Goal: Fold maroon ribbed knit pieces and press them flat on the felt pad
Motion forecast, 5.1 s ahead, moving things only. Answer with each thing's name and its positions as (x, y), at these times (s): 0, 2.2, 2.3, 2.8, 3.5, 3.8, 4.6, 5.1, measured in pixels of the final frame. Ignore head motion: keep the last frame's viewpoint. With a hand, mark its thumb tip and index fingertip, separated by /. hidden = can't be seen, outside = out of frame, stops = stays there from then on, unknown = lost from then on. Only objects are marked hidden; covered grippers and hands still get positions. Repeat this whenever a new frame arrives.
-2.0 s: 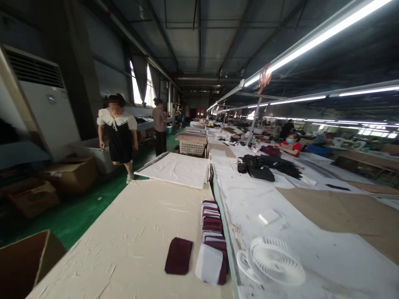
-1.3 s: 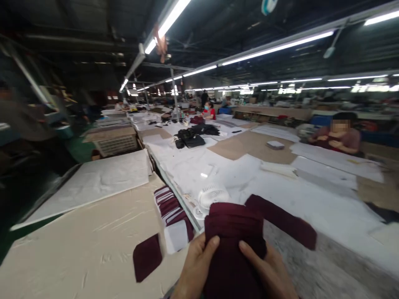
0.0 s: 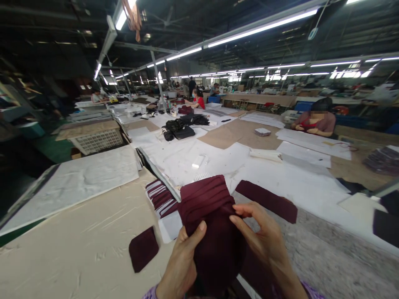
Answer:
stack of maroon fabric pieces: (212, 231) (203, 226) (201, 226) (202, 230) (206, 237) (204, 233) (202, 231) (200, 225)
left hand: (205, 220)/(195, 209) (195, 223)/(202, 215) (194, 219)/(195, 209) (195, 219)/(193, 208) (189, 221)/(196, 212) (185, 219)/(196, 211) (194, 226)/(192, 210) (192, 222)/(191, 210)
right hand: (236, 214)/(236, 209) (221, 219)/(222, 223) (220, 218)/(221, 223) (220, 214)/(223, 211) (218, 221)/(218, 220) (218, 212)/(220, 210) (223, 220)/(225, 208) (218, 229)/(217, 228)

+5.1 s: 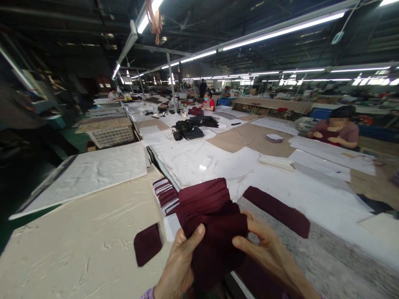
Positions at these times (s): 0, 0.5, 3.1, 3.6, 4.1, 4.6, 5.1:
stack of maroon fabric pieces: (212, 228) (206, 223) hidden hidden hidden (243, 263) (226, 248)
left hand: (205, 224)/(202, 212) (198, 216)/(198, 214) (217, 218)/(234, 211) (218, 217)/(237, 211) (206, 210)/(227, 203) (232, 243)/(236, 230) (213, 228)/(212, 216)

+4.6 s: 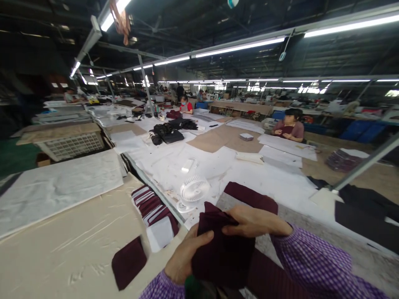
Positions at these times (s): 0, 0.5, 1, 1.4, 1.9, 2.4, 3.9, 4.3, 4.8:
stack of maroon fabric pieces: (223, 248) (209, 238) (212, 239) (206, 234) (203, 234) (203, 234) (203, 235) (205, 240) (197, 233)
left hand: (213, 233)/(217, 220) (195, 222)/(195, 212) (196, 228)/(196, 212) (193, 221)/(188, 210) (191, 225)/(187, 211) (191, 228)/(183, 215) (190, 224)/(190, 214) (199, 235)/(198, 220) (178, 217)/(185, 210)
right hand: (225, 230)/(234, 233) (234, 196)/(233, 191) (225, 220)/(224, 210) (228, 213)/(227, 207) (221, 223)/(222, 211) (221, 221)/(223, 212) (217, 227)/(219, 217) (217, 231)/(216, 227) (224, 248)/(224, 250)

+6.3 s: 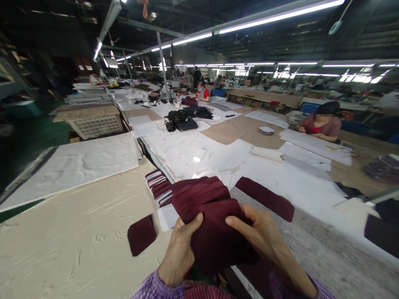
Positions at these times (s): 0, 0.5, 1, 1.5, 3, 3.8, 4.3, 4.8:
stack of maroon fabric pieces: (213, 224) (215, 231) (209, 224) (220, 230) (211, 233) (215, 231) (218, 233) (214, 230)
left hand: (204, 214)/(196, 198) (213, 228)/(213, 208) (206, 220)/(206, 211) (212, 224)/(212, 213) (209, 233)/(211, 216) (212, 232)/(205, 207) (215, 227)/(212, 217) (206, 218)/(205, 207)

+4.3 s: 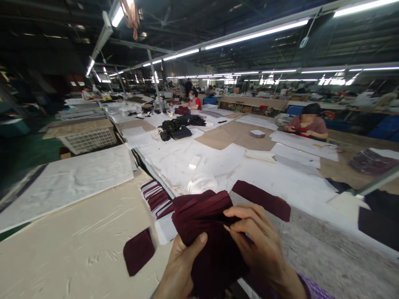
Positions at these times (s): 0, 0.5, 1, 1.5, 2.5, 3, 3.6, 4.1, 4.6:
left hand: (207, 232)/(205, 223) (198, 224)/(198, 214) (202, 224)/(203, 210) (180, 212)/(201, 205) (176, 216)/(205, 208) (199, 237)/(196, 209) (203, 236)/(203, 224) (205, 235)/(203, 211) (204, 238)/(204, 218)
right hand: (231, 223)/(234, 234) (222, 247)/(222, 244) (223, 230)/(227, 240) (229, 230)/(232, 242) (220, 229)/(223, 239) (220, 228)/(225, 239) (226, 231)/(232, 226) (225, 220)/(234, 229) (228, 214)/(223, 201)

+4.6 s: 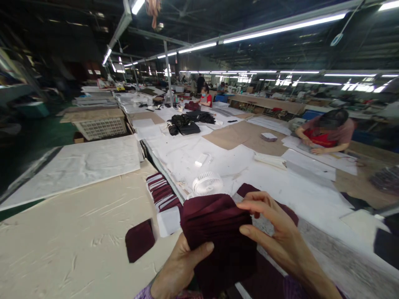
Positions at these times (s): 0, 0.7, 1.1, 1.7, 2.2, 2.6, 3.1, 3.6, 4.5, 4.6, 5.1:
stack of maroon fabric pieces: (219, 241) (215, 241) (215, 239) (215, 238) (212, 242) (214, 234) (217, 236) (226, 234) (260, 234) (262, 234) (311, 266)
left hand: (212, 243)/(213, 221) (208, 244)/(210, 223) (209, 242)/(213, 221) (213, 241)/(216, 217) (207, 240)/(208, 223) (206, 231)/(205, 213) (212, 233)/(211, 220) (195, 217)/(214, 210) (247, 224)/(248, 215) (257, 228)/(249, 217) (239, 199)/(235, 199)
right hand: (242, 222)/(238, 207) (236, 226)/(233, 221) (232, 226)/(227, 220) (228, 231)/(224, 226) (233, 238)/(232, 230) (229, 255)/(219, 233) (237, 238)/(235, 236) (246, 230)/(240, 226) (290, 268)/(286, 268) (289, 266)/(283, 263) (321, 254)/(316, 261)

